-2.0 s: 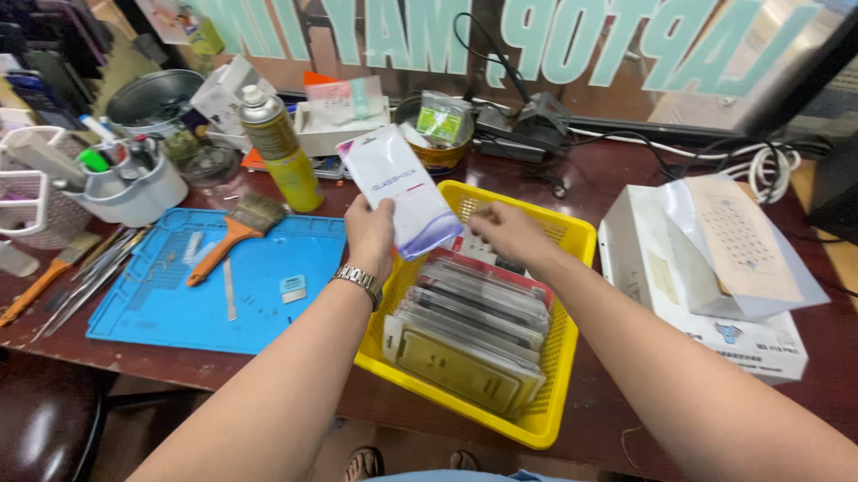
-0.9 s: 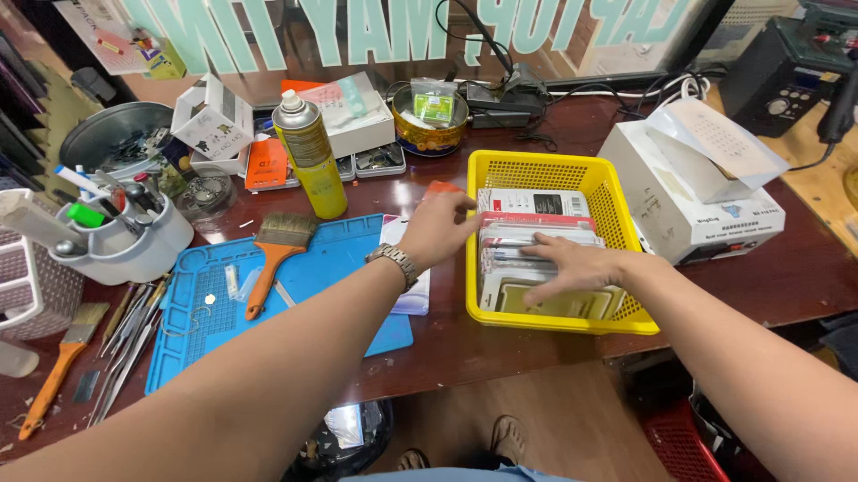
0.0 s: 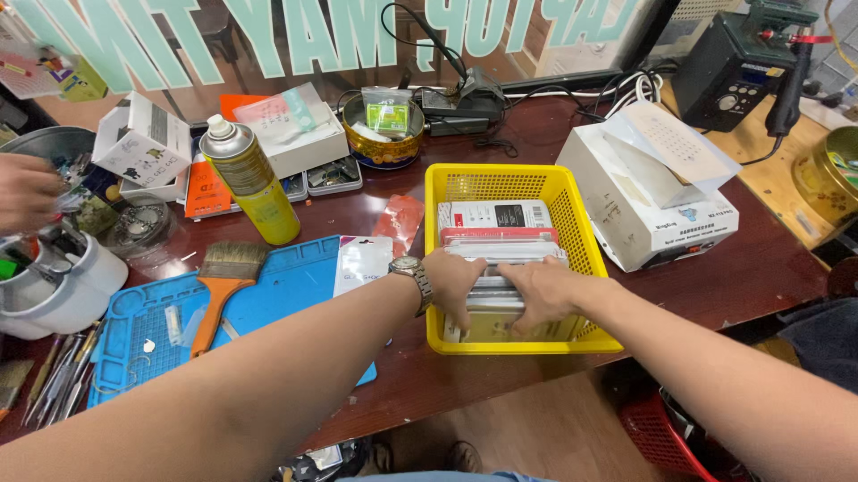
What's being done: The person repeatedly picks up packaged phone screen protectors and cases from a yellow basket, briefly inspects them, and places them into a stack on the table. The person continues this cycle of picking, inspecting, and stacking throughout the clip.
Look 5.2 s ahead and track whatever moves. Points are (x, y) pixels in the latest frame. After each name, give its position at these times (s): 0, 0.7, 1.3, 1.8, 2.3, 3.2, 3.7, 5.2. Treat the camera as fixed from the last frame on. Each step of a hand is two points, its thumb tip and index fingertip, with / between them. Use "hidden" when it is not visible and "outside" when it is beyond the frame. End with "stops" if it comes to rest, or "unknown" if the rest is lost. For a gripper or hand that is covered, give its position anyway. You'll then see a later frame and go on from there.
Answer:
stack of white DC screen glass packs: (504, 305) (518, 220) (352, 247) (359, 274) (350, 329) stops
left hand: (463, 330)/(473, 273) (444, 171)/(448, 182) (345, 234)/(354, 241) (364, 234)/(332, 198) (479, 250)/(467, 229) (482, 235)/(464, 217) (488, 233)/(485, 214) (345, 227)/(318, 201)
right hand: (516, 336)/(504, 285) (520, 205)/(507, 215) (361, 238)/(360, 246) (381, 230)/(395, 215) (493, 217)/(497, 196) (491, 222)/(513, 206) (522, 241)/(512, 224) (367, 251)/(381, 237)

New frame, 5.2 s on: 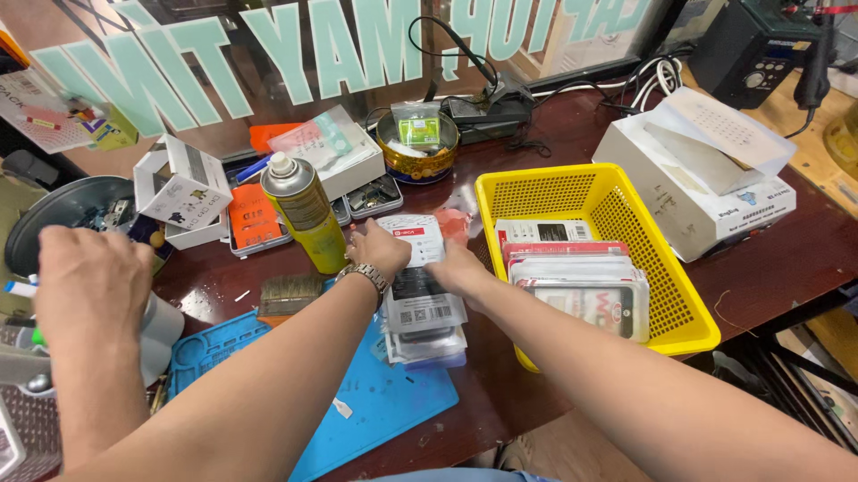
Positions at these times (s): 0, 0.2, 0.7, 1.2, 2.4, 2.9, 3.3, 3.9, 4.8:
bunch of WD black-framed glass packs: (585, 303) (585, 303) (569, 314) (574, 317) (582, 301) (595, 270) (629, 248) (498, 238) (335, 330)
bunch of red and white OCA packs: (566, 252) (566, 252) (558, 267) (550, 282) (562, 291) (592, 246) hidden hidden (346, 327)
white OCA glass packs with black label: (543, 232) (543, 232) (543, 232) (543, 232) (570, 246) (562, 164) (529, 135) (417, 229) (420, 269)
left hand: (397, 244)/(366, 220) (435, 206)/(416, 173) (567, 293)/(546, 257) (587, 278)/(563, 267) (541, 274)/(546, 241) (546, 169)/(551, 161) (516, 135)/(518, 126) (410, 219)/(401, 206) (312, 306)/(320, 311)
right hand: (426, 267)/(436, 251) (462, 222)/(464, 208) (601, 302)/(594, 231) (602, 329)/(593, 268) (609, 330)/(606, 300) (607, 306)/(616, 270) (624, 253)/(609, 256) (506, 237)/(491, 245) (334, 334)/(340, 341)

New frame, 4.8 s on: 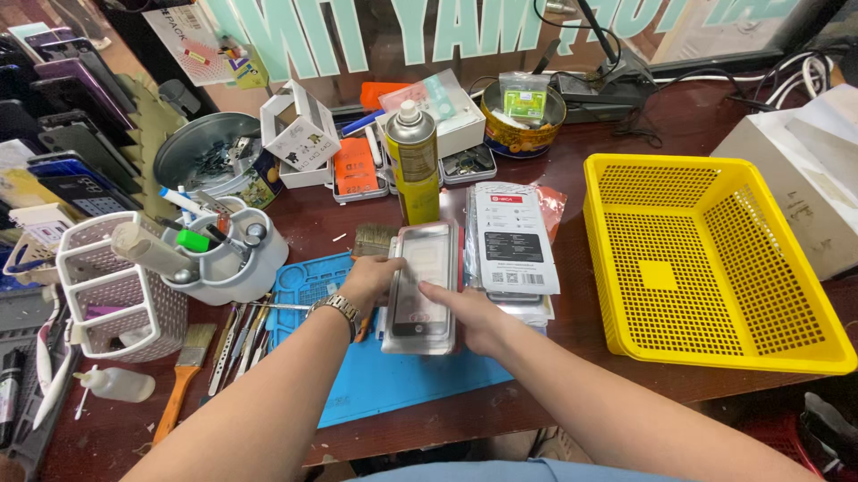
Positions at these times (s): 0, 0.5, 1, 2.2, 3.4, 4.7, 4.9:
bunch of WD black-framed glass packs: (422, 285) (423, 294) (418, 285) (624, 220) (689, 205) (648, 191) (648, 191)
bunch of red and white OCA packs: (426, 288) (417, 304) (417, 309) (419, 301) stops
left hand: (400, 262)/(404, 268) (403, 275)/(388, 279) (412, 258)/(405, 261) (599, 192)/(603, 191) (631, 210)/(617, 221) (523, 178)/(525, 178) (468, 205)/(464, 206)
right hand: (423, 288)/(423, 297) (436, 293)/(444, 286) (425, 269)/(420, 272) (656, 207)/(634, 208) (721, 202)/(702, 178) (573, 195)/(565, 190) (536, 231)/(544, 214)

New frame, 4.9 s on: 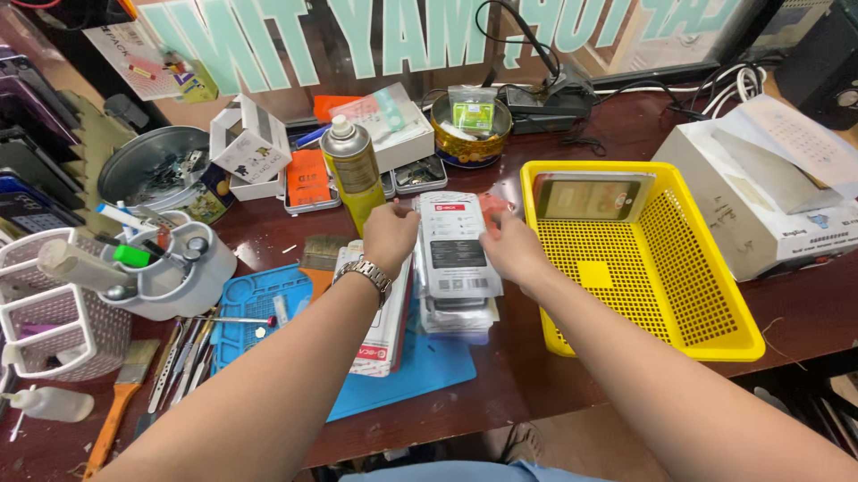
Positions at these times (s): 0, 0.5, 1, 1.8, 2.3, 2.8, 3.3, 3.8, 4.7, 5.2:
white OCA glass packs with black label: (456, 244) (457, 245) (433, 215) (406, 233) (366, 285) stops
white screen protector pack with black outline: hidden hidden (456, 258) (505, 178) (446, 226) (506, 234) (610, 197) (585, 200) (600, 195) (600, 195)
left hand: (413, 213)/(411, 214) (437, 240)/(427, 251) (432, 213)/(439, 218) (381, 223)/(397, 221) (432, 217)/(443, 218) (448, 177)/(455, 177) (556, 182)/(547, 159) (564, 203)/(556, 198) (474, 186)/(468, 183) (431, 239)/(425, 248)
right hand: (480, 236)/(489, 218) (477, 259)/(495, 236) (423, 247)/(432, 228) (510, 201)/(510, 191) (433, 243)/(445, 224) (516, 261)/(510, 227) (672, 197)/(659, 170) (634, 204)/(625, 182) (532, 185)/(533, 175) (474, 250)/(486, 238)

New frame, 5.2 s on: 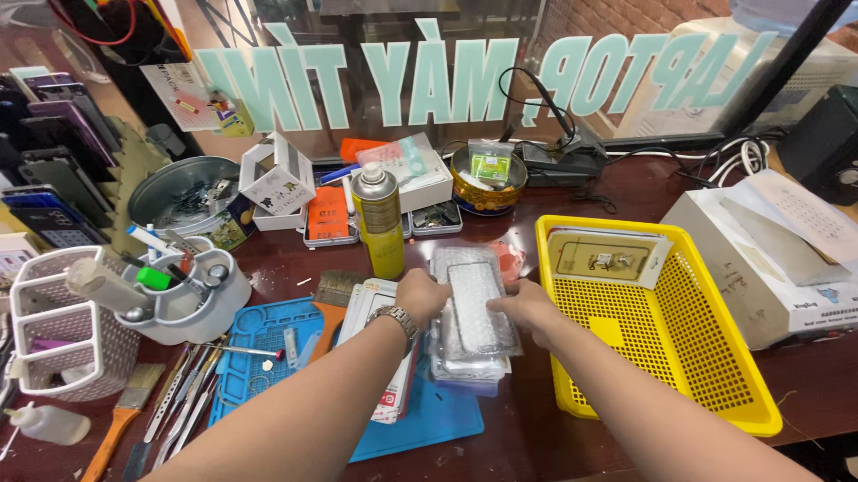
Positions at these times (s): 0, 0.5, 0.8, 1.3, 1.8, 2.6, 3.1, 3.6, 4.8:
bubble-wrapped screen glass: (475, 305) (472, 288) (521, 280) (534, 304) (534, 303) (486, 286) (483, 252) (589, 272) (619, 262)
screen glass in clear plastic bag: hidden hidden (462, 304) (460, 301) (486, 279) (473, 292) (476, 258) (579, 277) hidden
left hand: (446, 291)/(439, 299) (457, 280)/(450, 274) (458, 278)/(441, 270) (455, 307)/(422, 281) (494, 272)/(498, 270) (479, 253)/(474, 246) (460, 213)/(445, 206) (535, 242)/(523, 224) (597, 263)/(589, 255)
right hand: (489, 305)/(500, 293) (482, 287)/(487, 274) (530, 282)/(530, 274) (546, 304)/(543, 297) (546, 304)/(540, 294) (501, 300)/(488, 293) (515, 289)/(508, 272) (637, 304)/(634, 280) (654, 257)/(659, 228)

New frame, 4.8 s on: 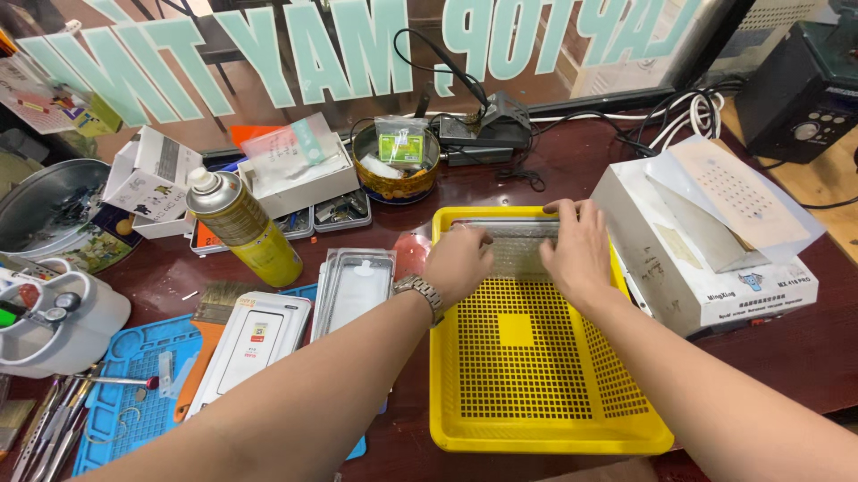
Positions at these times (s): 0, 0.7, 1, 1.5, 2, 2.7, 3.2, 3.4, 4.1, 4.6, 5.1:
grey-framed screen glass in clear sleeve: (357, 295) (366, 298) (365, 296) (365, 277) (379, 273) (386, 286) (376, 262) (403, 244) (512, 244) (516, 262) (524, 266)
dark-framed screen glass in clear sleeve: hidden hidden hidden (267, 349) (267, 349) (295, 318) (300, 289) (333, 272) hidden hidden hidden
left hand: (489, 253)/(485, 242) (335, 288)/(329, 270) (334, 298)/(327, 284) (338, 262)/(344, 271) (340, 266)/(343, 268) (338, 291)/(333, 285) (366, 249)/(364, 243) (388, 235)/(391, 230) (473, 270)/(481, 253) (473, 259)/(501, 209) (486, 256)/(508, 214)
right hand: (547, 244)/(551, 210) (357, 303)/(381, 288) (361, 320)/(388, 302) (355, 289)/(367, 272) (372, 278)/(382, 270) (385, 282)/(388, 287) (370, 266)/(393, 230) (403, 278)/(406, 265) (558, 263)/(536, 238) (551, 267)/(534, 217) (531, 272)/(521, 275)

